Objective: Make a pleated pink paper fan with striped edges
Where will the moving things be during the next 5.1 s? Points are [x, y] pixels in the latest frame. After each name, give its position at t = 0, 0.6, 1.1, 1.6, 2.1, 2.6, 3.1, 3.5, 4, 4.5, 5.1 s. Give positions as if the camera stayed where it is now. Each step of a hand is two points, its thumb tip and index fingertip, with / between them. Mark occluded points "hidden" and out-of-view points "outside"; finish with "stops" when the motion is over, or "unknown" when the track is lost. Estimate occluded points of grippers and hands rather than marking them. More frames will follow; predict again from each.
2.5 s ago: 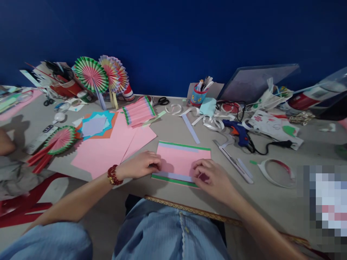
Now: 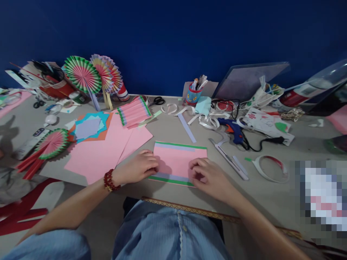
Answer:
lavender paper strip: [188, 130] [188, 130] [188, 130] [188, 130] [188, 130] [188, 130] [188, 130] [188, 130] [188, 130] [183, 127] [181, 148]
left hand: [157, 171]/[156, 173] [157, 171]/[157, 173] [157, 171]/[156, 173] [157, 170]/[156, 173] [157, 170]/[156, 173] [151, 169]/[153, 167] [159, 213]/[169, 175] [150, 207]/[157, 175] [161, 178]/[166, 156] [168, 164]/[168, 143] [168, 150]/[170, 135]
right hand: [195, 178]/[195, 181] [194, 175]/[196, 181] [195, 177]/[195, 180] [194, 177]/[195, 180] [194, 177]/[195, 180] [197, 180]/[185, 179] [197, 190]/[189, 180] [200, 189]/[193, 182] [196, 140]/[195, 139] [197, 131]/[193, 128] [202, 145]/[199, 148]

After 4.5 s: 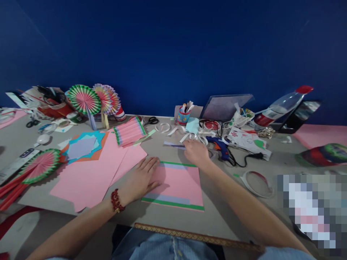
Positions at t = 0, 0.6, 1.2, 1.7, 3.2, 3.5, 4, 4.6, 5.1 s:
lavender paper strip: [176, 145] [173, 166] [183, 171] [186, 172] [194, 174] [193, 171] stops
lavender paper strip: [175, 144] [180, 149] stops
left hand: [162, 183]/[161, 161] [161, 169]/[163, 153] [184, 178]/[184, 181] [182, 172]/[181, 177] [179, 180]/[182, 177] [178, 181]/[183, 175] stops
right hand: [188, 148]/[185, 146] [192, 163]/[190, 165] [186, 174]/[185, 170] [193, 172]/[189, 173] [198, 173]/[197, 173] [200, 171]/[198, 173] stops

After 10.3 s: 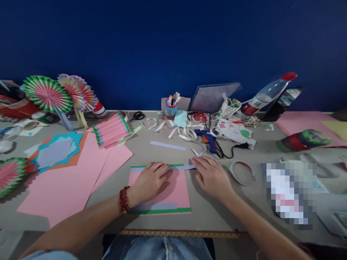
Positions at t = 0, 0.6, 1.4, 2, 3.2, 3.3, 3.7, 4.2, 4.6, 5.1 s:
lavender paper strip: [185, 168] [192, 167] [190, 170] [190, 172] [184, 197] [182, 197] [179, 199] stops
left hand: [167, 182]/[172, 171] [176, 182]/[181, 171] [178, 176]/[181, 170] [178, 176]/[182, 169] [167, 204]/[173, 197] [167, 205]/[173, 201] [167, 205]/[171, 201] [167, 204]/[171, 202] [167, 204]/[172, 201] [165, 206]/[176, 201]
right hand: [199, 171]/[190, 161] [192, 166]/[190, 164] [192, 168]/[191, 173] [197, 171]/[194, 175] [190, 197]/[184, 197] [188, 197]/[182, 197] [185, 197]/[181, 198] stops

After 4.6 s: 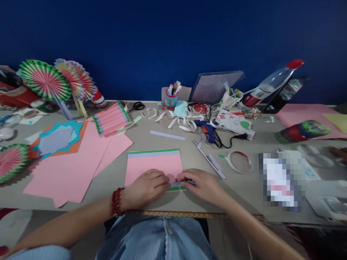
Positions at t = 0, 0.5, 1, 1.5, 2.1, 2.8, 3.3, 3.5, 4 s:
right hand: [182, 182]/[178, 183] [182, 182]/[177, 182] [182, 182]/[178, 182] [188, 182]/[184, 181] [189, 181]/[182, 179] [190, 181]/[184, 180] [189, 180]/[186, 181] stops

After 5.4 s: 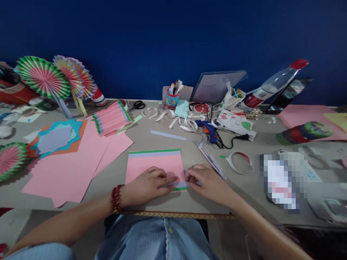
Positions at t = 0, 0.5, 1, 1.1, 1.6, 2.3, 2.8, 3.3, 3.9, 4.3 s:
lavender paper strip: [182, 185] [183, 185] [194, 183] [193, 183] [193, 185] [190, 185] [190, 186] [202, 186] [224, 149] [217, 154]
left hand: [166, 191]/[173, 188] [163, 191]/[173, 190] [175, 204]/[184, 189] [175, 208]/[185, 190] [176, 208]/[184, 190] [177, 209]/[184, 191] [177, 208]/[185, 189] [179, 213]/[186, 189] [169, 230]/[183, 200] [155, 181]/[159, 156]
right hand: [190, 181]/[189, 182] [191, 182]/[189, 182] [191, 182]/[188, 182] [190, 183]/[189, 182] [193, 185]/[194, 186] [195, 186]/[193, 190] [199, 187]/[193, 189] [211, 188]/[206, 188] [224, 149]/[220, 146] [174, 173]/[170, 155]

